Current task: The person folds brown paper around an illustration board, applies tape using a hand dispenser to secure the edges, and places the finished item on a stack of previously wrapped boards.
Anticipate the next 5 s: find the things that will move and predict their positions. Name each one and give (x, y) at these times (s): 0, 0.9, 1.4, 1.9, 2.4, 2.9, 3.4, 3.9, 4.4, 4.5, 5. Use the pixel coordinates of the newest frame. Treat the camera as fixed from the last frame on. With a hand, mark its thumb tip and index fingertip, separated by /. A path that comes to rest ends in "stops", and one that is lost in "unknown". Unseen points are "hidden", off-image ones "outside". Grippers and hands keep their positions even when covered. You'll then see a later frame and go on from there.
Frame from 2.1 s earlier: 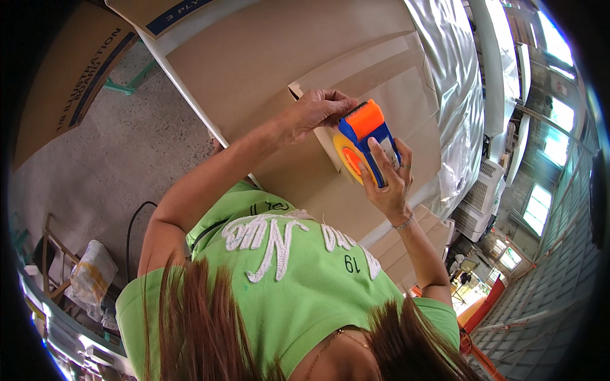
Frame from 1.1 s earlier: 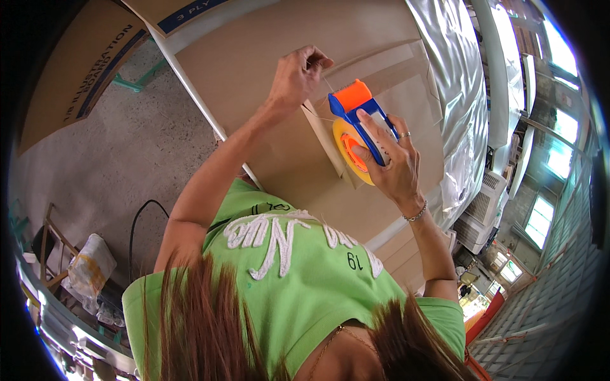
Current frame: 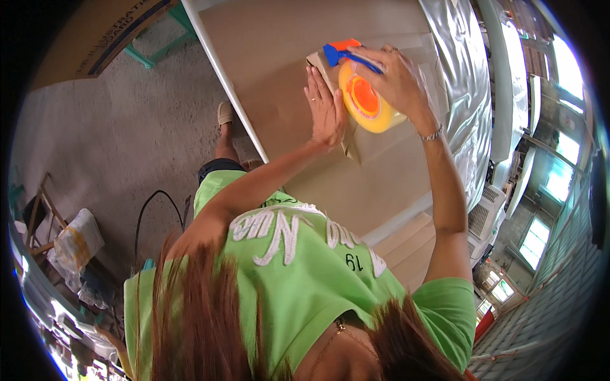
blue and orange tape dispenser with tape roll: (364, 88) (375, 98) (384, 132) (388, 146) (390, 157) (391, 183) (389, 201) (385, 191) (407, 202) (413, 189) (356, 37)
left hand: (338, 90)/(316, 68) (339, 84)/(313, 64) (339, 88)/(315, 67) (345, 105)/(324, 84) unknown
right hand: (355, 65)/(356, 53) (355, 66)/(351, 56) (373, 104)/(370, 96) (377, 123)/(378, 105) (384, 140)/(382, 118) (391, 178)/(390, 154) (387, 204)/(393, 184) (385, 187)/(384, 167) (411, 201)/(416, 176) (416, 195)/(431, 174) (351, 41)/(366, 14)

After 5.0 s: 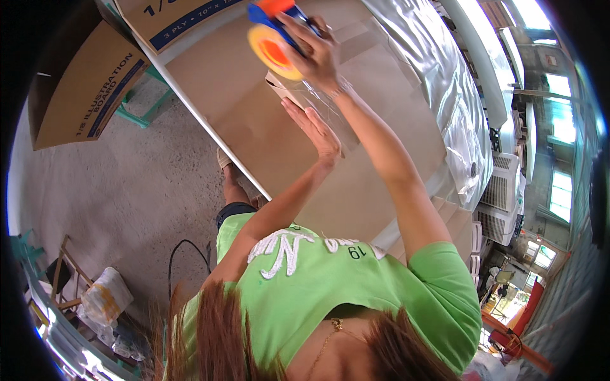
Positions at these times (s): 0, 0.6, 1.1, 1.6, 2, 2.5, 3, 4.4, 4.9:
blue and orange tape dispenser with tape roll: (278, 40) (352, 112) (358, 111) (282, 35) (382, 144) (383, 196) (389, 202) stops
brown paper-wrapped package of boards: (345, 84) (345, 84) (345, 84) (345, 84) (345, 84) (345, 84) (345, 84) (289, 97) (334, 50)
left hand: (308, 107)/(284, 101) (311, 112)/(286, 99) (307, 102)/(284, 96) (305, 107)/(285, 96) (335, 121)/(327, 92) (337, 154)/(348, 139) (295, 73)/(304, 56) (150, 52)/(198, 17) (264, 13)/(276, 6)
right hand: (282, 46)/(281, 18) (361, 124)/(369, 98) (367, 122)/(379, 98) (287, 40)/(289, 12) (389, 152)/(407, 135) (399, 213)/(401, 206) (361, 163)/(369, 151) (355, 193)/(345, 162) (317, 156)/(373, 139)

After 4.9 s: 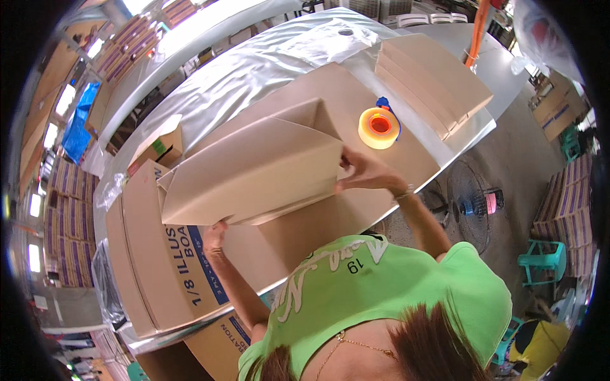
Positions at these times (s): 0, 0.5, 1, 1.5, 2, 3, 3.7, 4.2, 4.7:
brown paper-wrapped package of boards: (255, 171) (293, 170) (399, 149) (471, 68) (447, 70) (446, 72) (444, 74) (450, 70) (443, 74)
left hand: (218, 217)/(211, 207) (255, 229)/(247, 209) (360, 205)/(356, 196) (463, 80)/(441, 74) (446, 64)/(408, 63) (437, 58)/(406, 57) (438, 58)/(406, 56) (399, 43)/(385, 49) (376, 34)/(380, 37)
right hand: (335, 192)/(325, 146) (361, 185)/(352, 150) (459, 174)/(445, 156) (507, 61)/(498, 68) (459, 50)/(460, 47) (453, 47)/(458, 49) (452, 46)/(456, 46) (495, 82)/(501, 75) (484, 117)/(485, 104)

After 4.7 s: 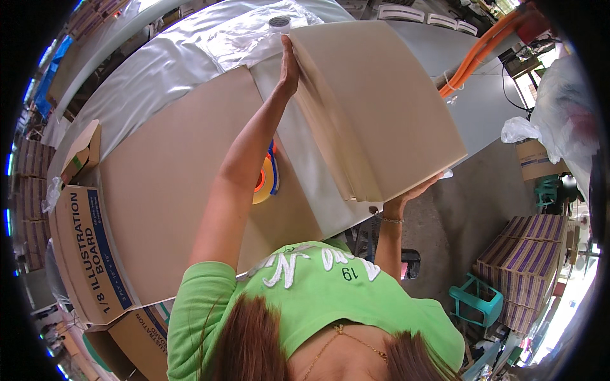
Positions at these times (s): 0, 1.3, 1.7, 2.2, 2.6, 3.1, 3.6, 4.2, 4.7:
brown paper-wrapped package of boards: (376, 105) (341, 76) stops
left hand: (282, 36)/(303, 35) (320, 243)/(320, 230) (256, 304)/(254, 289) (213, 304)/(215, 294) (157, 310)/(158, 299) (77, 331)/(76, 323) (74, 305)/(81, 301) (72, 300)/(79, 291) (70, 299)/(75, 292)

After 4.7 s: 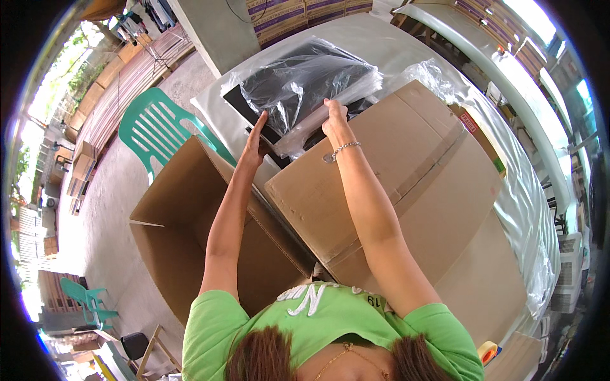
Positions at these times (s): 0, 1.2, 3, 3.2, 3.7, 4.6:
bundle of black boards in clear plastic sleeves: (300, 90) (286, 107) (529, 286) (521, 330) (498, 344) (496, 329)
left hand: (264, 113)/(276, 120) (233, 85)/(227, 86) (479, 302)/(480, 271) (480, 335)/(484, 319) (479, 345)/(482, 325) (463, 337)/(473, 312)
right hand: (323, 99)/(334, 104) (311, 95)/(324, 113) (538, 312)/(542, 298) (511, 349)/(522, 339) (482, 357)/(490, 347) (470, 348)/(483, 339)

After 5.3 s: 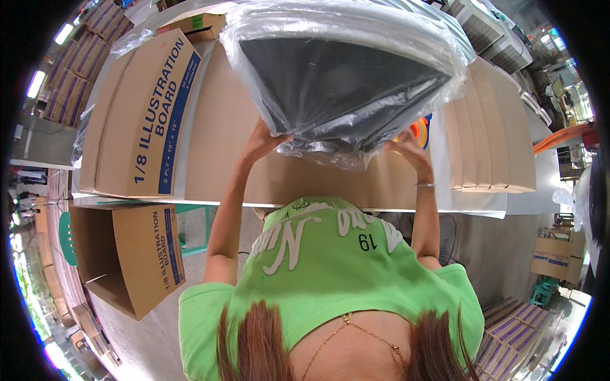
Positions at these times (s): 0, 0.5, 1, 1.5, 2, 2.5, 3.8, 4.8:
bundle of black boards in clear plastic sleeves: (341, 90) (342, 89) (337, 104) (337, 110) (327, 79) (312, 108) (312, 113) (310, 119)
left hand: (294, 136)/(277, 104) (290, 91)/(268, 57) (299, 129)/(281, 105) (297, 138)/(293, 129) (290, 103)/(280, 96) (286, 95)/(274, 111) (267, 168)/(253, 142) (268, 161)/(255, 143)
right hand: (382, 141)/(390, 119) (403, 102)/(416, 86) (375, 136)/(385, 123) (375, 139)/(384, 129) (372, 118)/(379, 113) (348, 98)/(349, 113) (354, 171)/(358, 161) (350, 167)/(357, 166)

